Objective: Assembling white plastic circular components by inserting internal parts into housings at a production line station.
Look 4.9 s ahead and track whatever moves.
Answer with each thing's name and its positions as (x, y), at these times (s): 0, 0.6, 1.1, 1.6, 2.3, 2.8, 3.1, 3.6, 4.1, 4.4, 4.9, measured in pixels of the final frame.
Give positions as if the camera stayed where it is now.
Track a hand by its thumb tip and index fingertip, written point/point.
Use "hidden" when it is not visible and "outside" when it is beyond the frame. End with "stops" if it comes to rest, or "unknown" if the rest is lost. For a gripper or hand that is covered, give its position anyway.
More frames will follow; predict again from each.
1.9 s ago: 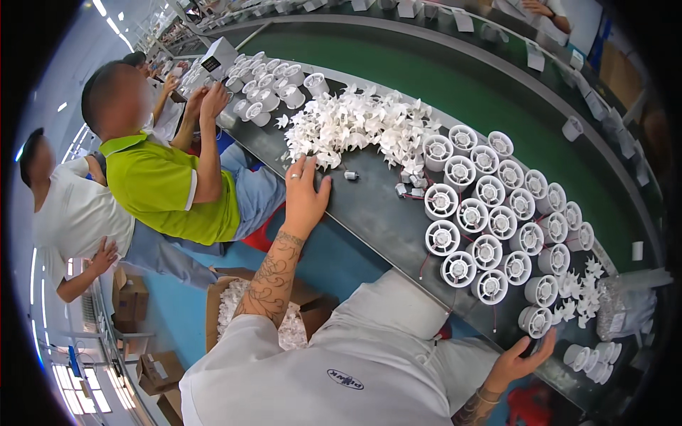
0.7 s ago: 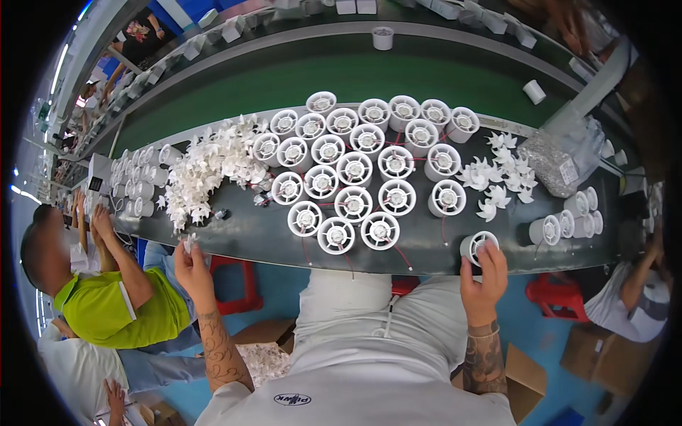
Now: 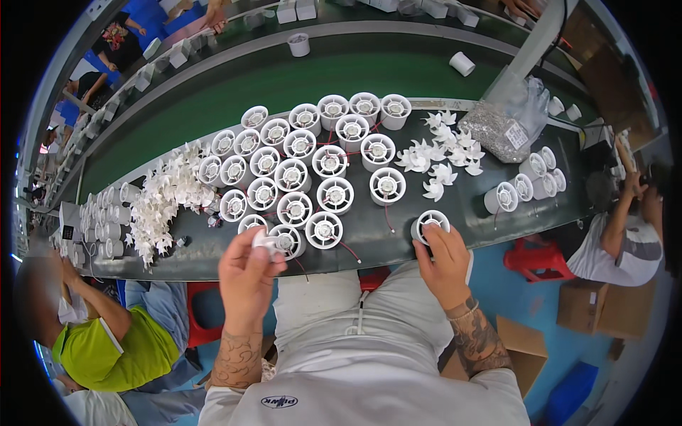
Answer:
white round fan housing: (430, 228) (412, 249) (408, 257) (405, 263) (479, 206) (499, 149) (499, 155) (499, 167) (499, 180) stops
white round fan housing: (461, 64) (461, 64) (461, 64) (461, 64) (461, 64) (461, 64) (406, 53) (391, 113) (418, 230) (419, 230) (416, 235)
white plastic fan blade: (266, 243) (412, 271) (403, 279) hidden hidden hidden hidden hidden hidden hidden hidden
white plastic fan blade: hidden hidden hidden hidden hidden hidden hidden (163, 243) (174, 239) (182, 236) (196, 231)
small metal motor: (182, 242) (182, 242) (182, 242) (182, 242) (182, 242) (182, 242) (182, 242) (182, 242) (182, 242) (191, 229) hidden
left hand: (258, 248)/(258, 228) (395, 276)/(403, 264) (389, 285)/(390, 274) (391, 286)/(364, 277) (357, 297)/(355, 259) (230, 262)/(226, 253) (218, 247)/(217, 243) (224, 248)/(220, 246) (175, 253)/(166, 241) (197, 238)/(190, 227) (208, 237)/(198, 225)
right hand: (422, 242)/(428, 227) (446, 241)/(426, 220) (437, 254)/(427, 225) (427, 268)/(423, 235) (468, 218)/(481, 205) (486, 141)/(492, 122) (415, 67)/(411, 41) (445, 121)/(449, 93) (451, 233)/(460, 216) (448, 227)/(460, 211) (445, 230)/(455, 216)

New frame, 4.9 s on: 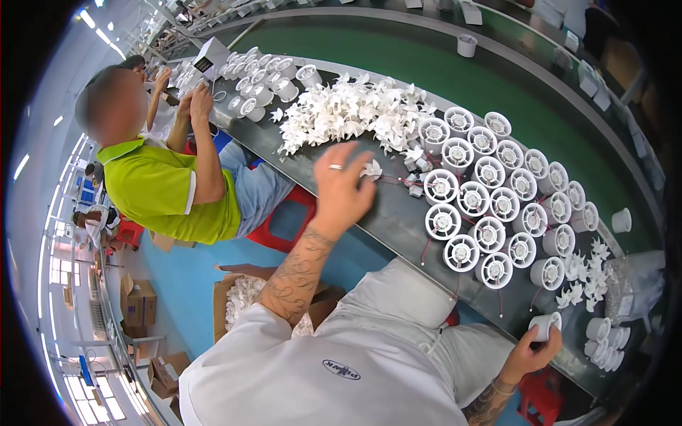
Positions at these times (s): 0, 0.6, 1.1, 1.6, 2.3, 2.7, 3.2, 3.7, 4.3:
white round fan housing: (545, 326) (546, 324) (548, 328) (534, 324) (524, 334) (527, 334) (521, 331) (592, 330) hidden
white round fan housing: (621, 220) (621, 220) (621, 220) (621, 220) (621, 220) (621, 220) (621, 220) (621, 220) (580, 152)
white plastic fan blade: hidden (336, 153) (335, 153) (504, 334) (500, 348) hidden hidden hidden hidden
white plastic fan blade: (372, 168) (356, 187) (356, 187) (356, 187) (356, 187) (356, 187) (356, 187) (363, 188) (370, 176)
left hand: (373, 181)/(373, 163) (347, 159)/(331, 143) (345, 159)/(349, 154) (489, 331)/(505, 327) (488, 342)/(488, 335) (494, 340)/(483, 330) (483, 352)/(496, 328) (358, 189)/(356, 180) (363, 188)/(361, 180)
right hand: (540, 329)/(555, 325) (540, 325)/(555, 323) (544, 332)/(558, 328) (543, 330)/(544, 307) (537, 344)/(540, 316) (540, 345)/(542, 319) (520, 337)/(533, 325) (599, 312)/(607, 311) (577, 154)/(580, 147)

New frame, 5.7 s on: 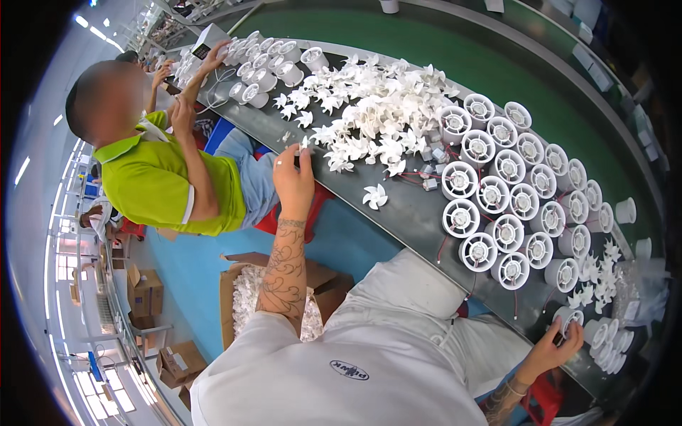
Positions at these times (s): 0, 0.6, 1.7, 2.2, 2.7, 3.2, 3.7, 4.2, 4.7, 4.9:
white round fan housing: (568, 321) (577, 332) (560, 364) (547, 344) (597, 330) stops
white round fan housing: (626, 211) (626, 211) (626, 211) (626, 211) (626, 211) (594, 165) (602, 134) (571, 285) (555, 320) (552, 329)
white plastic fan blade: (374, 196) (374, 196) (374, 196) (374, 196) (374, 196) (374, 196) (359, 184) (548, 307) (538, 345) (536, 355)
white plastic fan blade: (304, 145) (525, 338) (528, 359) hidden hidden hidden hidden hidden hidden hidden
left hand: (303, 154)/(298, 148) (512, 333)/(528, 325) (520, 350)/(514, 342) (513, 350)/(523, 329) (451, 280)/(454, 280) (375, 207)/(368, 185) (366, 190)/(365, 182) (528, 294)/(540, 287) (518, 331)/(528, 326) (516, 342)/(522, 335)
right hand: (562, 322)/(573, 321) (581, 339)/(590, 306) (558, 363)/(569, 335) (540, 342)/(552, 326) (585, 330)/(598, 327) (599, 168)/(601, 152) (612, 134)/(611, 128) (596, 287)/(584, 276) (585, 322)/(576, 304) (581, 327)/(569, 329)

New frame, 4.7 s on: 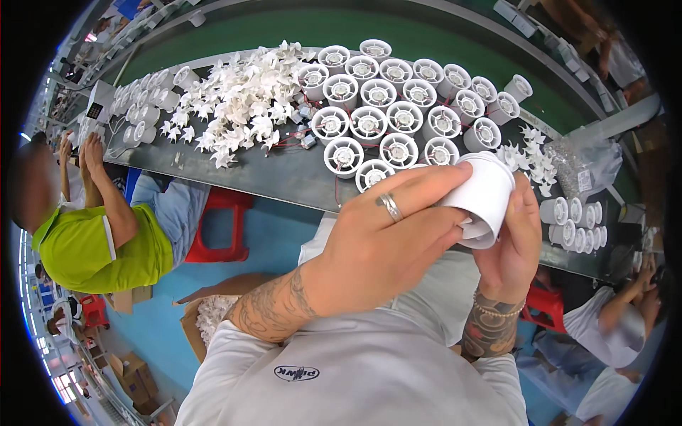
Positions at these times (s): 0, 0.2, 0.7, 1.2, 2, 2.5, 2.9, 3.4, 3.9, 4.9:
white round fan housing: (478, 198) (480, 208) (480, 218) (476, 220) (474, 228) (544, 231) (564, 233) stops
white round fan housing: (518, 87) (518, 87) (518, 87) (518, 87) (518, 87) (518, 87) (518, 87) (518, 87) (422, 27) (512, 226)
white plastic fan blade: (469, 228) (469, 236) (466, 249) (461, 251) hidden hidden hidden hidden hidden hidden
left hand: (445, 231)/(450, 217) (446, 241)/(445, 228) (449, 253)/(431, 242) (443, 257)/(423, 246) (451, 257)/(424, 230) (394, 233)/(396, 214) (324, 190)/(320, 180) (252, 172)/(243, 159) (249, 163)/(238, 151) (221, 120)/(224, 108)
right hand: (524, 192)/(503, 180) (519, 195)/(508, 206) (526, 211)/(513, 220) (525, 212)/(510, 219) (503, 211)/(497, 223) (540, 244)/(544, 247) (592, 262)/(599, 262) (504, 77)/(502, 67) (451, 48)/(455, 40) (469, 231)/(484, 220)

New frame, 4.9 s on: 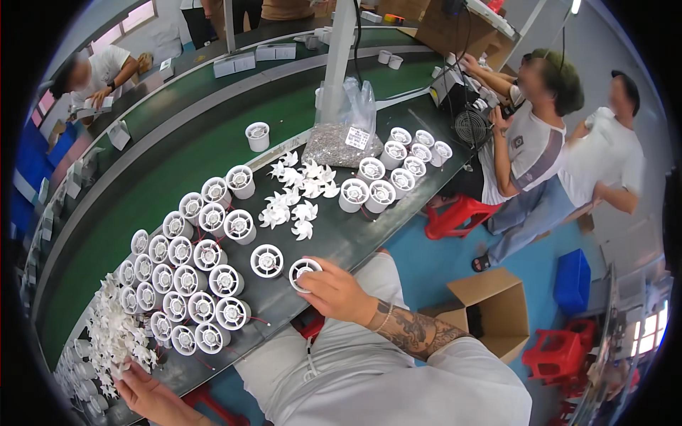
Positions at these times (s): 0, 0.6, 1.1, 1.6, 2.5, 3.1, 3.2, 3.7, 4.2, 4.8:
white round fan housing: (305, 275) (316, 254) (298, 294) (287, 306) (297, 314) (441, 155) (438, 151) hidden hidden hidden
white round fan housing: (257, 136) (257, 136) (257, 136) (257, 136) (257, 136) (257, 136) (257, 136) (257, 136) (173, 177) (172, 174)
white plastic fan blade: (120, 370) (215, 329) (322, 301) (312, 314) hidden hidden hidden hidden hidden hidden
left hand: (121, 373)/(116, 363) (214, 334)/(210, 323) (316, 312)/(311, 301) (305, 321)/(294, 322) (313, 326)/(291, 321) (278, 354)/(269, 350) (250, 359)/(243, 357) (163, 383)/(143, 383) (159, 375)/(147, 379) (139, 393)/(144, 384)
right hand: (305, 292)/(299, 279) (310, 273)/(312, 257) (347, 263)/(321, 242) (337, 277)/(313, 251) (329, 291)/(315, 281) (440, 172)/(444, 163) (443, 166)/(445, 152) (204, 168)/(199, 156) (188, 167)/(180, 157) (181, 159)/(177, 146)

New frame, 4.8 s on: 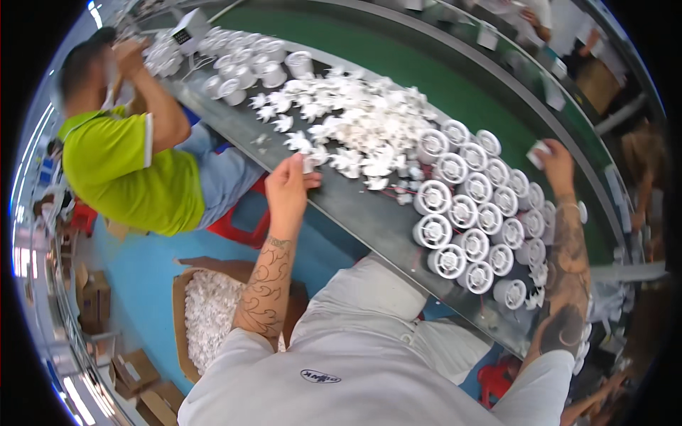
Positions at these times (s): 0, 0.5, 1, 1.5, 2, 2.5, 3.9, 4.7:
white round fan housing: (539, 154) (507, 237) (495, 305) (496, 315) (505, 321) (480, 337) hidden hidden
white round fan housing: (581, 212) (581, 212) (581, 212) (581, 212) (581, 212) (581, 212) (542, 161) (546, 142)
white plastic fan blade: (310, 162) (460, 246) (498, 327) (495, 337) hidden hidden hidden hidden
left hand: (299, 156)/(310, 159) (457, 255)/(464, 236) (484, 322)/(494, 315) (486, 330)/(478, 327) (497, 336)/(491, 326) (477, 352)/(488, 341) (276, 198)/(268, 182) (302, 155)/(292, 138)
right hand: (539, 149)/(545, 139) (540, 244)/(531, 217) (527, 321)/(521, 291) (526, 337)/(521, 303) (529, 340)/(526, 312) (503, 349)/(509, 334) (543, 165)/(545, 154) (550, 143)/(556, 134)

